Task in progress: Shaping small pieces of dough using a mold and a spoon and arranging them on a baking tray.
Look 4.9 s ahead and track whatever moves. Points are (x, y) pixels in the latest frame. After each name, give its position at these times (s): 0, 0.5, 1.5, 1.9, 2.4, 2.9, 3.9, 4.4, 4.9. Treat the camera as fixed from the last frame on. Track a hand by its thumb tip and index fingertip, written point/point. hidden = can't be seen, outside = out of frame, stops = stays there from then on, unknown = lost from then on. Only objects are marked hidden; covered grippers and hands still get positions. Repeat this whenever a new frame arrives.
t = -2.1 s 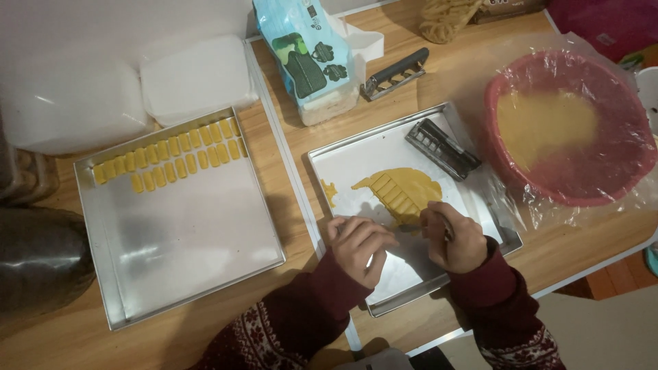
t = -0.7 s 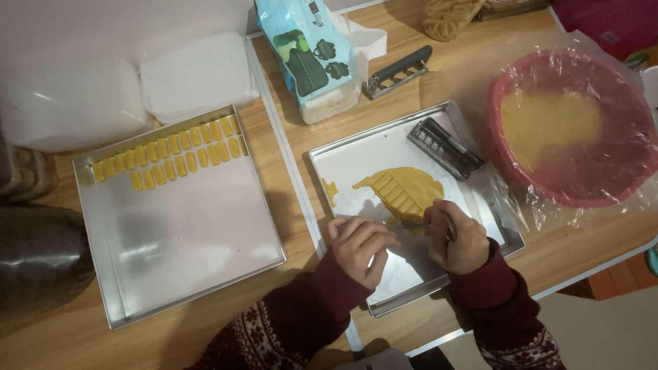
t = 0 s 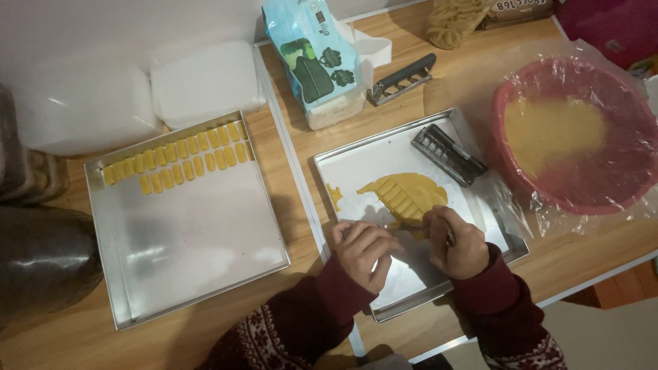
left hand: (385, 245)/(399, 253) (384, 246)/(398, 252) (386, 245)/(397, 253) (386, 245)/(398, 253) (385, 245)/(396, 253) (385, 245)/(397, 253) (374, 243)/(396, 242) (370, 236)/(387, 232) (375, 239)/(388, 238)
right hand: (435, 221)/(433, 216) (435, 222)/(429, 218) (431, 220)/(427, 218) (434, 219)/(429, 214) (428, 218)/(425, 217) (428, 217)/(425, 216) (440, 209)/(438, 206) (448, 205)/(451, 195) (437, 206)/(441, 193)

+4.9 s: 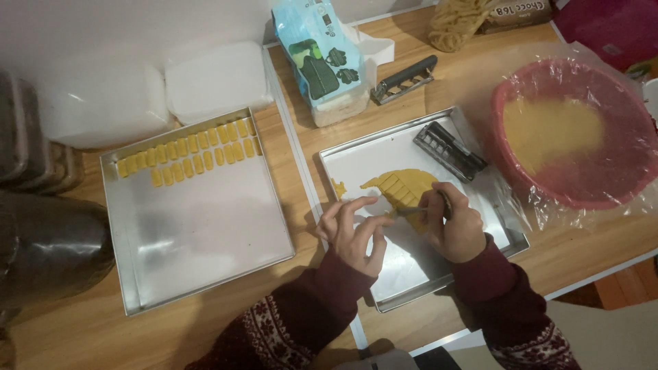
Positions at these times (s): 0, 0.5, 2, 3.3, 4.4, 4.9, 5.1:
small metal knife-like utensil: (423, 210) (415, 203) (412, 200) (407, 195) (403, 193) stops
left hand: (376, 231)/(389, 229) (374, 229)/(388, 230) (352, 243)/(385, 225) (352, 244)/(379, 213) (349, 248)/(375, 211) stops
right hand: (437, 200)/(441, 187) (427, 193)/(429, 178) (423, 190)/(425, 180) (423, 183)/(412, 187) (415, 184)/(407, 187) (410, 187)/(406, 184) (415, 181)/(404, 189)

